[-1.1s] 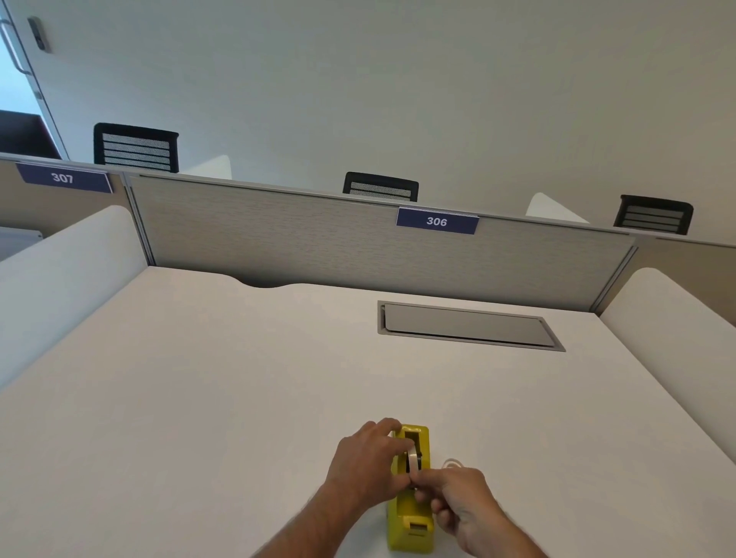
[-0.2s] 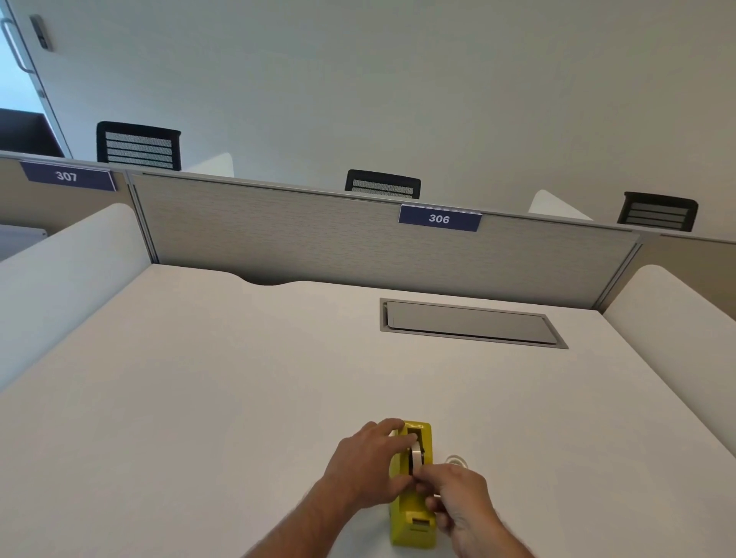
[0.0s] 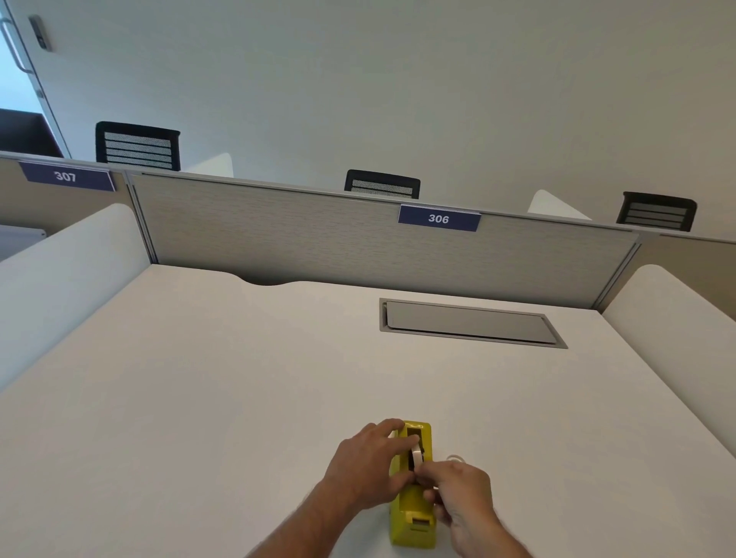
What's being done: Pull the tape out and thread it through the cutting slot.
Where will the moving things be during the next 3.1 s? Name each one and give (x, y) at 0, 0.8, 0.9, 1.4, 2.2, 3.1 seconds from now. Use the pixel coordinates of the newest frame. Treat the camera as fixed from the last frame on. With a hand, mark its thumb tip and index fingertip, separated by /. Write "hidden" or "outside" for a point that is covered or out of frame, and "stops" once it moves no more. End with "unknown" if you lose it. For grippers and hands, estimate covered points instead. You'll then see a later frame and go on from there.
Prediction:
left hand: (414, 469)/(418, 433) (404, 482)/(410, 421) stops
right hand: (417, 468)/(425, 474) (415, 478)/(428, 478) (413, 479)/(426, 480) (417, 495)/(427, 495) (428, 535)/(424, 544) (412, 530)/(418, 547)

